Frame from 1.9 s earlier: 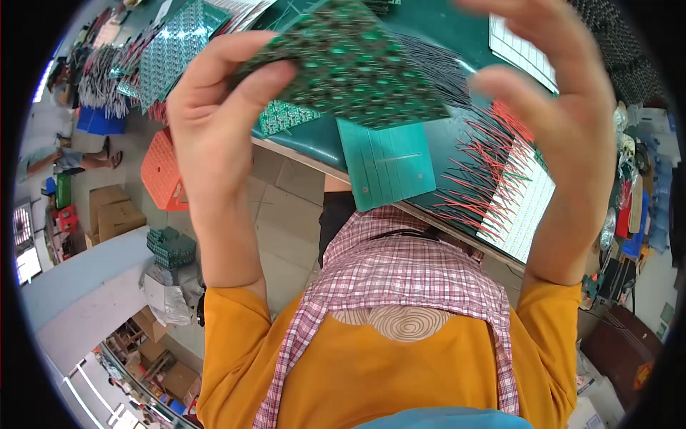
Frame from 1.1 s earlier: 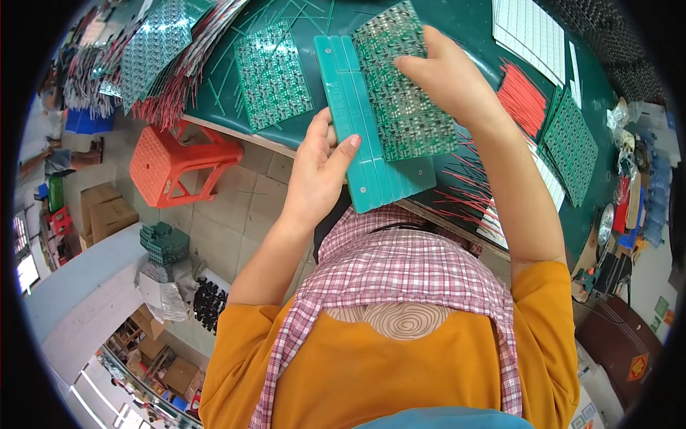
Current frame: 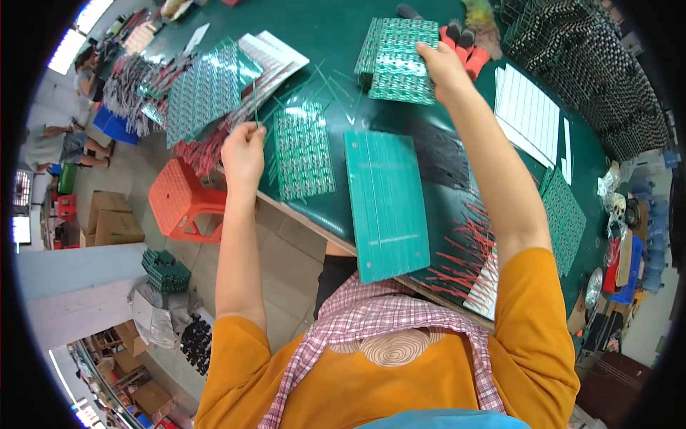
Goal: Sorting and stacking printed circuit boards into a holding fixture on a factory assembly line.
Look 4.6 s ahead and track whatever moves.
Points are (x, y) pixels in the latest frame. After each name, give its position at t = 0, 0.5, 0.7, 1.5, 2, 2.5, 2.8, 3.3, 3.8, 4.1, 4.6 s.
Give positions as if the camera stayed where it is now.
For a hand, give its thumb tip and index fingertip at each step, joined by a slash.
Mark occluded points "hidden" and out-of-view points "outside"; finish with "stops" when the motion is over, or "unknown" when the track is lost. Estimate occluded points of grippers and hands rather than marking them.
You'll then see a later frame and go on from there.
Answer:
green circuit board panel: (405, 61) (380, 54) stops
green circuit board panel: (303, 151) (308, 147) (304, 147) (424, 183) (414, 186) (412, 182) (406, 171) (402, 180) (400, 186) (395, 183) (400, 185)
left hand: (263, 128)/(256, 122) (280, 158)/(271, 152) (291, 142)/(290, 141) (327, 176)/(325, 161) (366, 215)/(366, 198) (360, 208)/(356, 186) (373, 209)/(372, 187) (379, 247)/(390, 239) (364, 224)/(358, 199) (365, 226)/(364, 203) (346, 194)/(338, 172)
right hand: (417, 47)/(418, 48) (331, 128)/(336, 125) (319, 139)/(323, 134) (431, 161)/(433, 144) (420, 173)/(425, 155) (421, 173)/(418, 162) (428, 179)/(452, 138) (440, 268)/(430, 227) (403, 162)/(401, 154) (402, 161)/(400, 156) (410, 159)/(400, 152)

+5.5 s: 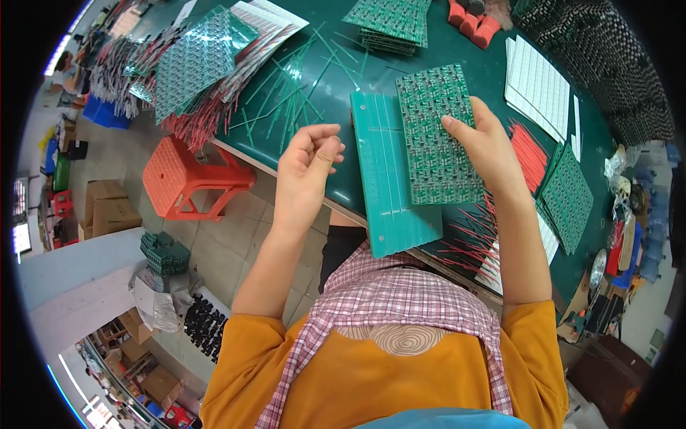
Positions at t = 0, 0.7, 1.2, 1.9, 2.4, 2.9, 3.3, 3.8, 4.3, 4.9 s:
green circuit board panel: (439, 134) (431, 139) (437, 144) (431, 142) (441, 159) (427, 37) (387, 10) (394, 10) stops
thin green board edge strip: hidden hidden hidden (379, 142) (335, 125) hidden hidden hidden hidden hidden
left hand: (338, 140)/(340, 130) (372, 177)/(363, 147) (369, 164)/(344, 126) (385, 156)/(382, 156) (338, 127)/(337, 130) (305, 129)/(291, 108) (310, 131)/(301, 114) (321, 134)/(309, 113) (308, 100)/(308, 78) (319, 115)/(312, 81)
right hand: (445, 117)/(442, 105) (433, 125)/(446, 116) (445, 128)/(435, 122) (443, 134)/(447, 110) (454, 135)/(440, 122) (441, 34)/(439, 30) (412, 11)/(435, 10) (583, 208)/(588, 203) (578, 239)/(586, 238) (572, 223)/(586, 231)

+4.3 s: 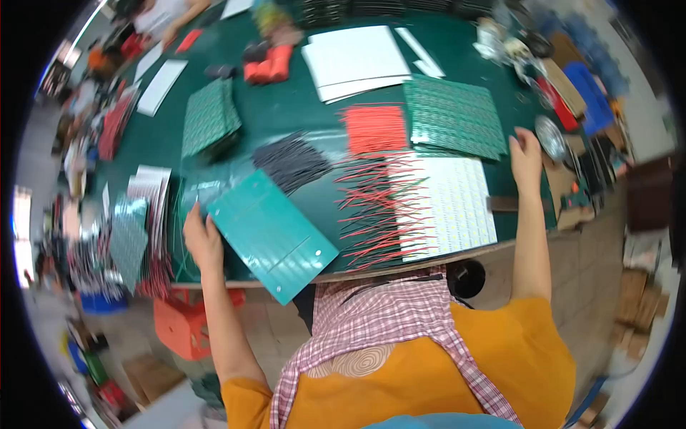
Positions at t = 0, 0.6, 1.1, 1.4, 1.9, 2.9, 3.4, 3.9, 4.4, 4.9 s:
green circuit board panel: (477, 121) (487, 123) (446, 133) (348, 189) (308, 179) (270, 193) (271, 201) (256, 230) (268, 201) (227, 211)
green circuit board panel: (434, 114) (445, 111) (368, 141) (271, 223) (192, 240) (200, 233) stops
teal grooved fixture plate: (271, 234) (271, 234) (271, 234) (271, 234) (271, 234) (265, 238) (257, 245) (237, 268) stops
left hand: (208, 219)/(198, 204) (201, 233)/(185, 216) (303, 201)/(291, 171) (266, 220)/(270, 199) (183, 238)/(184, 227) (244, 226)/(238, 215) (253, 231)/(231, 224) (233, 237)/(237, 238) (187, 210)/(177, 210) (212, 258)/(204, 250)
right hand: (510, 139)/(519, 130) (494, 131)/(517, 123) (475, 137)/(465, 119) (380, 180)/(367, 159) (326, 172)/(324, 155) (282, 192)/(285, 166) (290, 196)/(283, 175) (271, 221)/(264, 203) (288, 192)/(283, 172) (322, 157)/(311, 136)

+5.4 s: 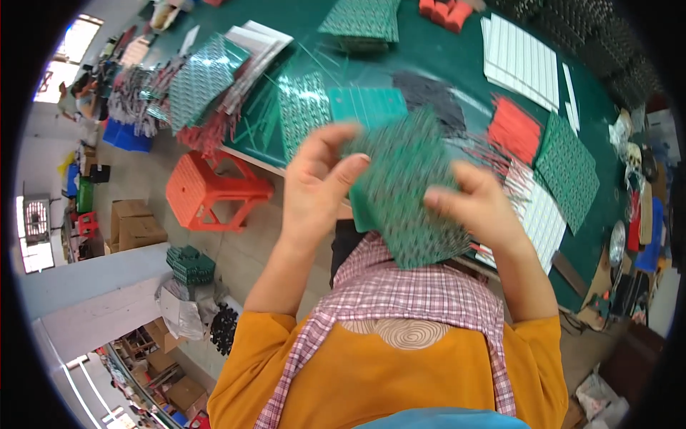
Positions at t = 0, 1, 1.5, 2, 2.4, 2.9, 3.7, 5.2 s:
green circuit board panel: (409, 188) (412, 126) (386, 130) (348, 109) (374, 11) (345, 16) stops
green circuit board panel: (304, 113) (304, 113) (304, 113) (304, 113) (304, 113) (296, 114) (386, 114) (390, 113)
thin green board edge strip: hidden hidden hidden (336, 130) (269, 111) hidden hidden hidden
left hand: (358, 157)/(349, 131) (364, 173)/(362, 154) (351, 143)/(340, 124) (322, 131)/(319, 133) (273, 114)/(271, 115) (278, 126)/(270, 121) (312, 138)/(313, 127) (344, 164)/(331, 143)
right hand: (436, 189)/(429, 170) (416, 114)/(417, 107) (416, 104)/(406, 97) (394, 106)/(385, 95) (386, 4)/(391, 6) (330, 81)/(334, 79) (407, 116)/(399, 106) (416, 114)/(411, 96)

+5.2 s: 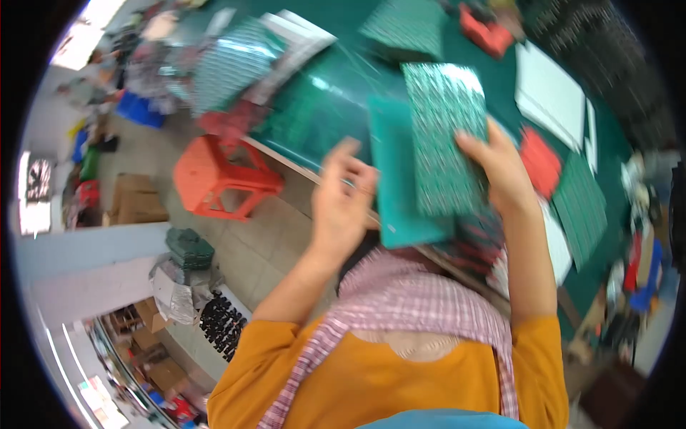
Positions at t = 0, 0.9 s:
green circuit board panel: (447, 139) (382, 206)
left hand: (379, 175)/(368, 151) (374, 198)/(383, 187)
right hand: (457, 138)/(452, 118) (466, 206)/(475, 151)

